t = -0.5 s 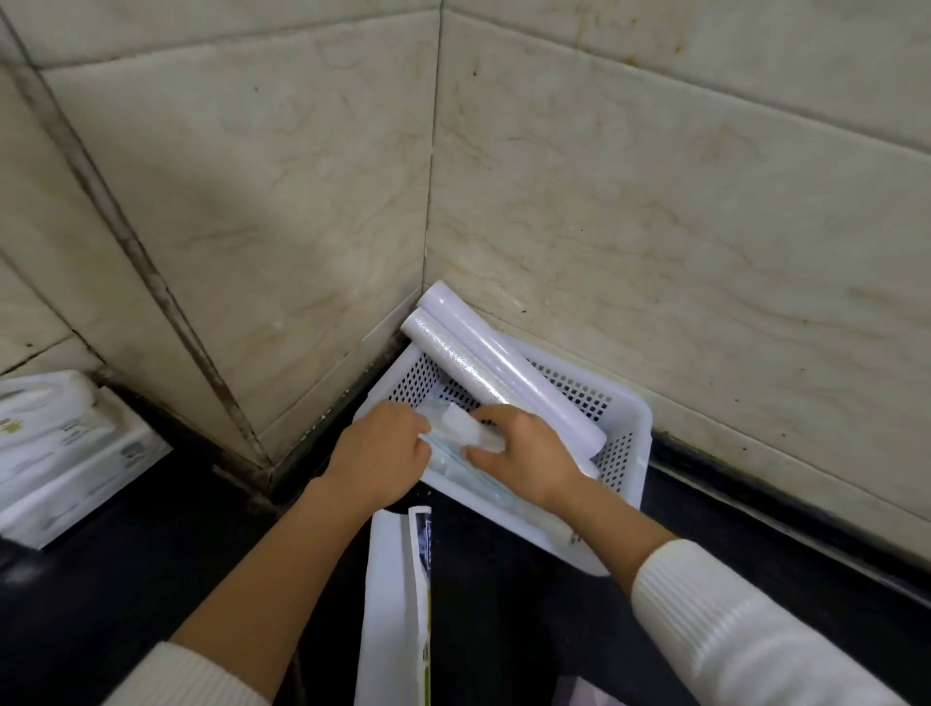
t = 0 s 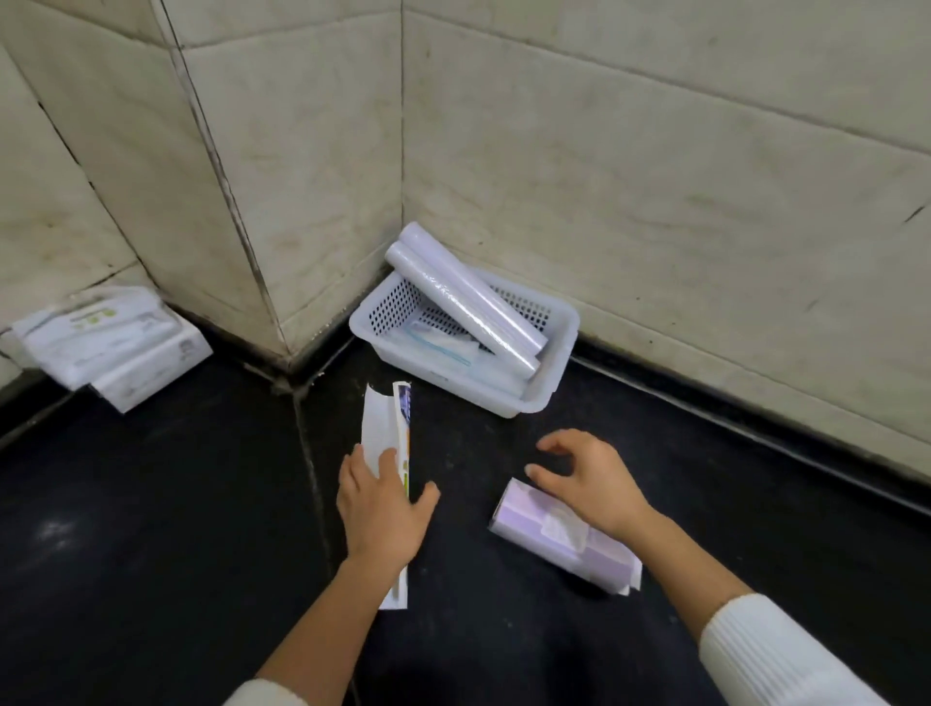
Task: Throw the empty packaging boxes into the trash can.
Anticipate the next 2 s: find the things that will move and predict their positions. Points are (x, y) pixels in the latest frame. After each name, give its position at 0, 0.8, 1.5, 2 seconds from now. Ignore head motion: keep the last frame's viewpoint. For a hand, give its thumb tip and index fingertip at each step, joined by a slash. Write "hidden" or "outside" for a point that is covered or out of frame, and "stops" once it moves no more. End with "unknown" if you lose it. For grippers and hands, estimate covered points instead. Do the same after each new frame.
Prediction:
long white printed cling film box: (388, 488) outside hidden hidden
light purple packaging box: (564, 536) (393, 698) hidden hidden
left hand: (432, 480)/(390, 448) outside unknown
right hand: (528, 468)/(536, 444) outside unknown

